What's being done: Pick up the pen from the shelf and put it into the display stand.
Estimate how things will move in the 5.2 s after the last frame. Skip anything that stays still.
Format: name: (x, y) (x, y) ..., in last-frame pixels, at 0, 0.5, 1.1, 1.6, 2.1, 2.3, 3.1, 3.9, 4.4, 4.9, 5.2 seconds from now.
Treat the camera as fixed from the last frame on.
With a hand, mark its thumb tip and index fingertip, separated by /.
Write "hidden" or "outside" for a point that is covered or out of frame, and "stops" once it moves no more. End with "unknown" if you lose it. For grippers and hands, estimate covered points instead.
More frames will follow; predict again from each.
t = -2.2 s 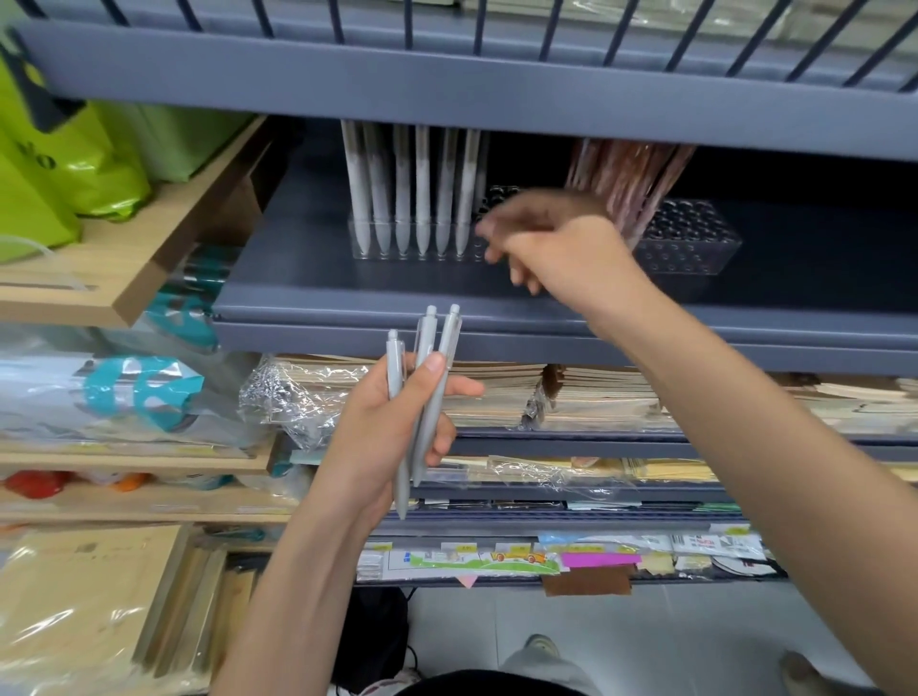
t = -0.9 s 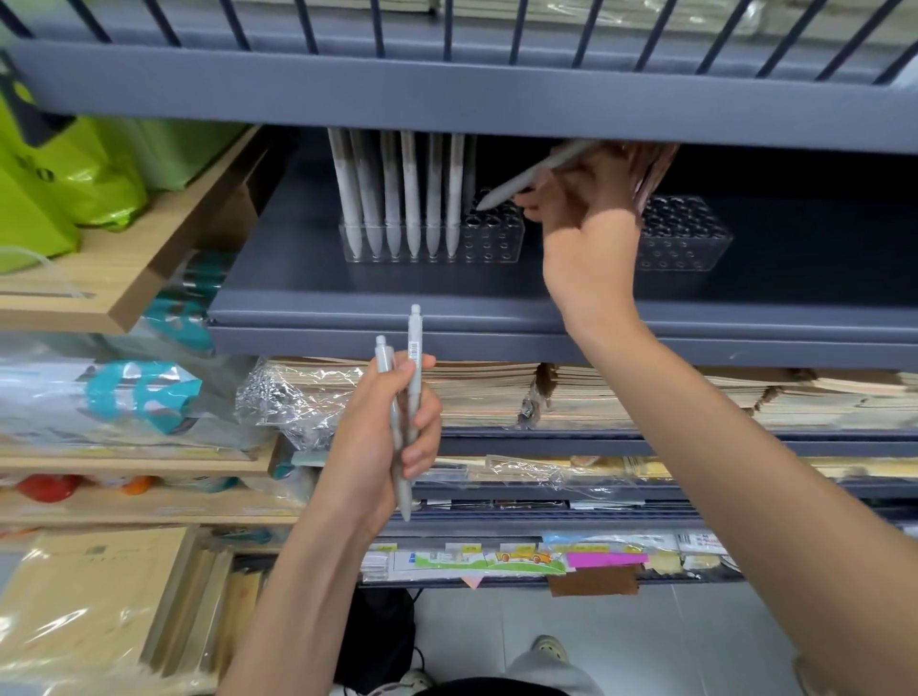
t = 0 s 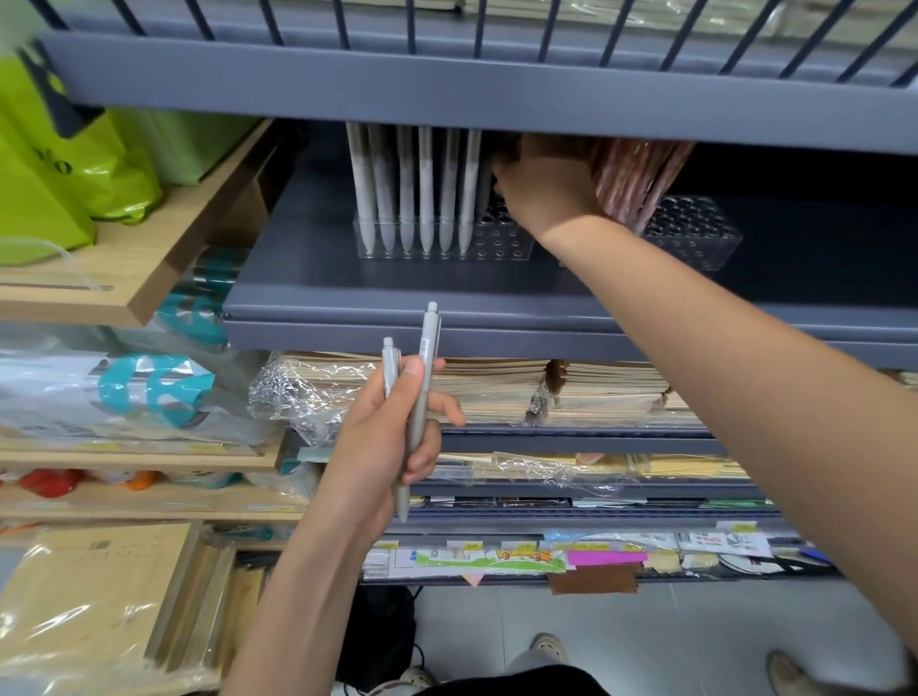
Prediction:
gray click pen: (509, 170) (484, 168) (484, 168) (484, 168) hidden hidden hidden hidden hidden hidden hidden
gray click pen: (425, 376) (412, 373) (455, 324) (527, 174) (490, 183) (486, 195) hidden hidden hidden hidden hidden
gray click pen: (396, 428) (383, 426) (394, 425) (397, 415) (396, 406) (399, 396) (433, 364) (538, 177) (491, 187) (492, 196) (492, 195)
left hand: (416, 358)/(444, 363) (401, 375)/(404, 392) (414, 372)/(428, 378) (388, 374)/(410, 385) (374, 373)/(419, 376) (385, 379)/(419, 372) (428, 373)/(428, 351) (402, 321)/(380, 288) (393, 320)/(379, 285) stops
right hand: (504, 147)/(513, 150) (497, 217)/(483, 208) (462, 298)/(459, 289) (556, 174)/(551, 168) (507, 132)/(516, 155) (496, 159)/(498, 162) (445, 311)/(444, 307) (588, 162)/(569, 161) (497, 115)/(503, 146) (496, 136)/(495, 154) (503, 152)/(500, 158)

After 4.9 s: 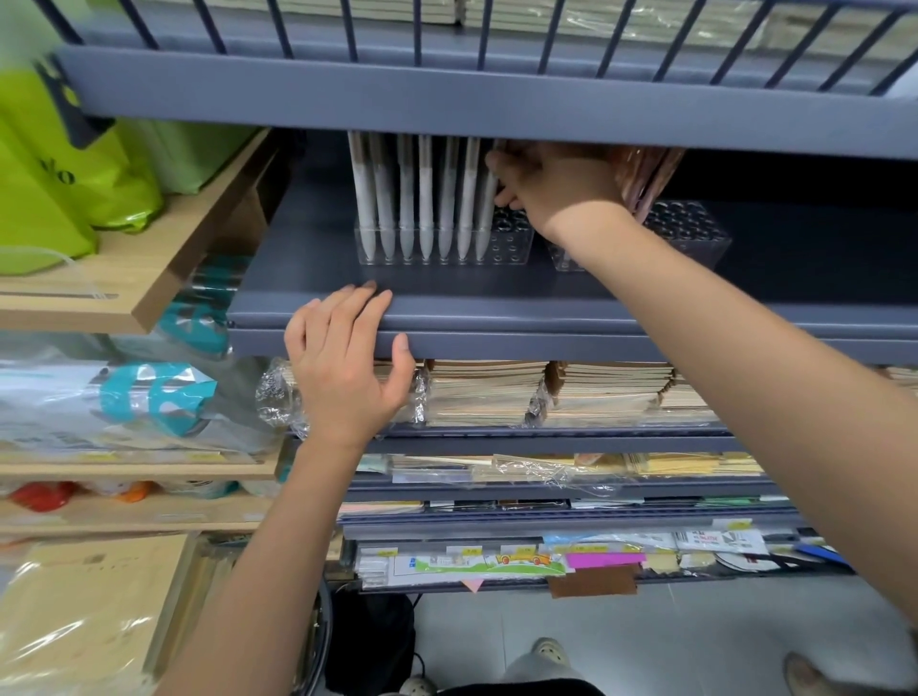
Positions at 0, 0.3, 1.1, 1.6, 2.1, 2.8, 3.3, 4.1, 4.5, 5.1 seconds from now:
left hand: (394, 323)/(381, 289) (394, 324)/(381, 291) (378, 570)/(398, 573) (493, 691)/outside (754, 659)/(764, 668) outside outside outside outside outside
right hand: (493, 144)/(492, 162) (500, 159)/(497, 165) (654, 598)/(642, 596) outside outside outside outside outside outside outside

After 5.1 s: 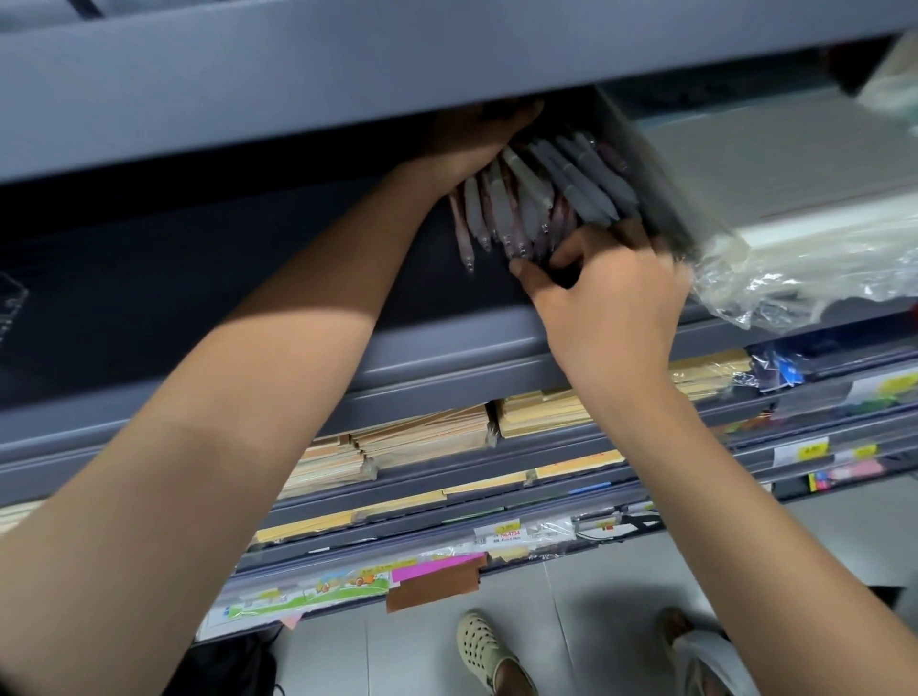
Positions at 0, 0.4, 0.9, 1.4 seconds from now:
left hand: (539, 105)/(521, 118) (540, 144)/(530, 142) (564, 121)/(547, 124) (568, 108)/(544, 116)
right hand: (518, 252)/(552, 263) (573, 269)/(589, 247) (583, 253)/(569, 223) (605, 248)/(570, 228)

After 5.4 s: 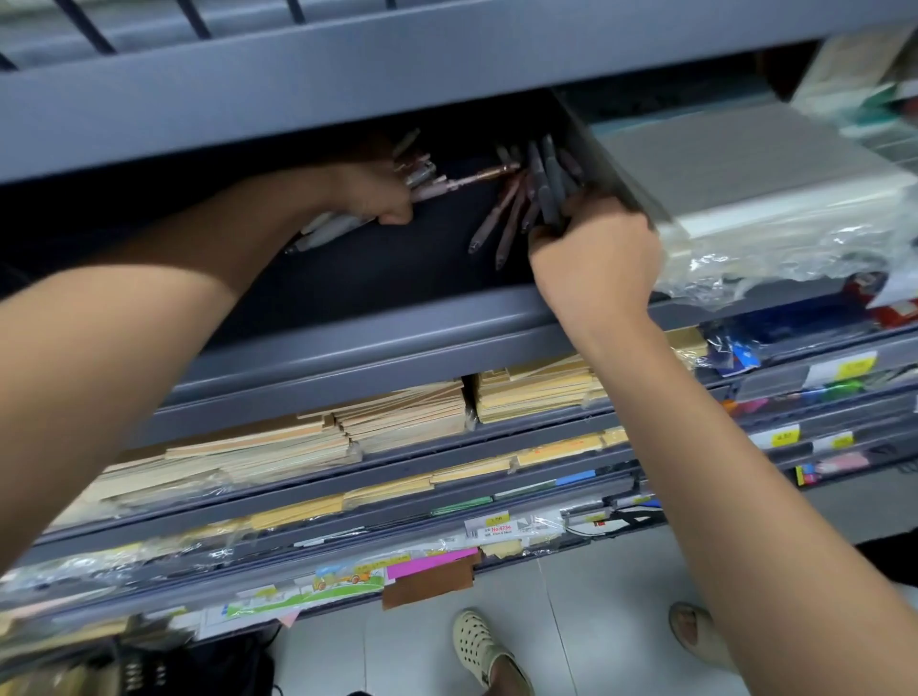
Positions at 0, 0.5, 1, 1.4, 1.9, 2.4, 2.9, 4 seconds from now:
bunch of gray and pink pens: (370, 201) (345, 219) (324, 244) (312, 364) outside outside outside outside
pink patterned pen: (512, 222) (501, 226) (496, 200) (524, 298) outside outside outside outside
left hand: (398, 230)/(396, 212) (379, 242)/(358, 226) (374, 249)/(358, 245) (357, 380)/(350, 341) outside outside outside outside
right hand: (555, 223)/(569, 216) (473, 198)/(463, 186) (516, 164)/(480, 152) (509, 271)/(526, 214) outside outside outside outside

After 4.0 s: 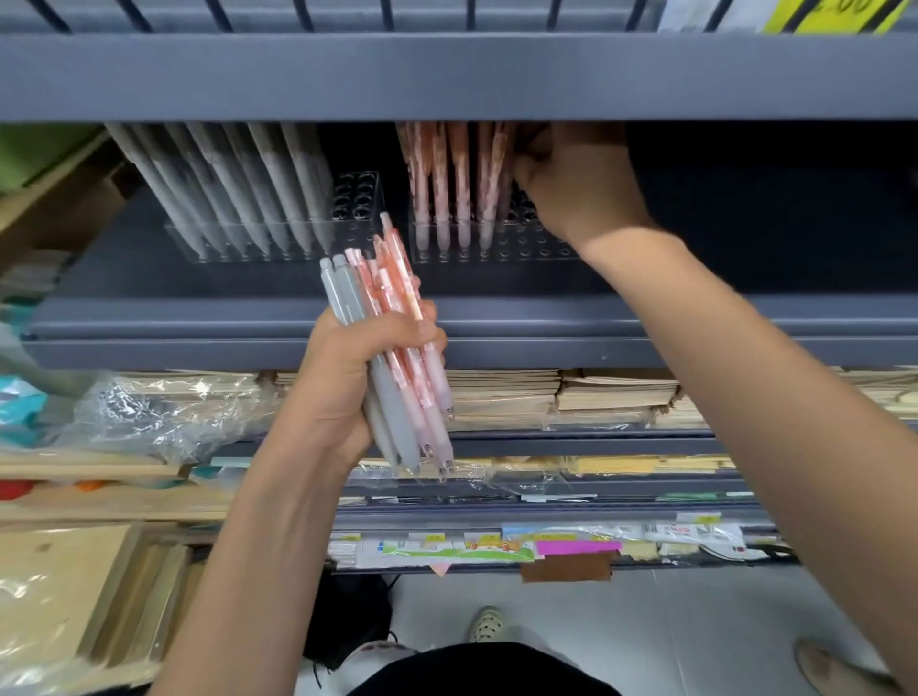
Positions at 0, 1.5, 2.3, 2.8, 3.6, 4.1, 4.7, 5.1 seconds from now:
bunch of gray and pink pens: (387, 349) (420, 354) (417, 364) (414, 372) (438, 374) (444, 364) (430, 364) (419, 368)
pink patterned pen: hidden (574, 166) (514, 172) (519, 180) hidden hidden hidden hidden
pink patterned pen: hidden hidden hidden (438, 343) (465, 343) (491, 240) (590, 169) (546, 173)
left hand: (432, 335)/(424, 291) (468, 336)/(453, 289) (457, 343)/(450, 290) (464, 358)/(451, 300) (480, 362)/(480, 309) (482, 343)/(499, 300) (465, 347)/(470, 293) (454, 351)/(459, 296)
right hand: (517, 148)/(521, 139) (659, 131)/(655, 118) (539, 104)/(521, 123) (511, 127)/(515, 106) (456, 246)/(461, 240) (520, 149)/(515, 150) (676, 128)/(678, 109) (614, 123)/(607, 137)

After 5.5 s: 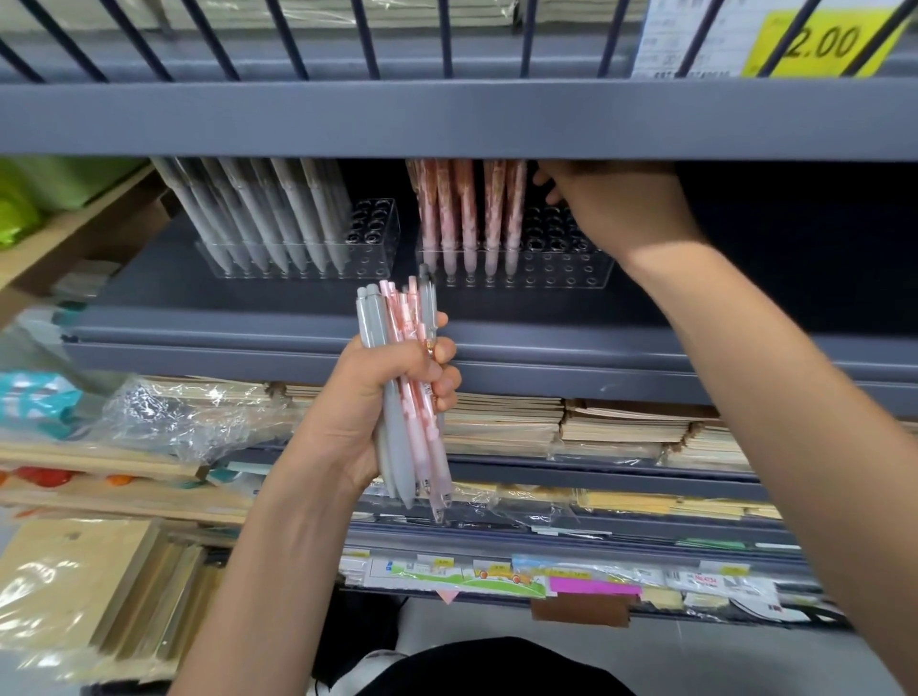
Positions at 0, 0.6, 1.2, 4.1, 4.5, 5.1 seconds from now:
bunch of gray and pink pens: (406, 392) (425, 397) (444, 388) (406, 398) (404, 392) (454, 381)
pink patterned pen: hidden hidden (474, 366) hidden (531, 203) (531, 203)
pink patterned pen: hidden hidden hidden (439, 428) (442, 422) (512, 421)
left hand: (443, 384)/(455, 325) (468, 380)/(476, 333) (503, 349)/(497, 319) (451, 360)/(461, 355) (446, 348)/(456, 346) (493, 334)/(514, 332)
right hand: (533, 138)/(525, 162) (459, 292)/(454, 293) (482, 285)/(478, 292) unknown

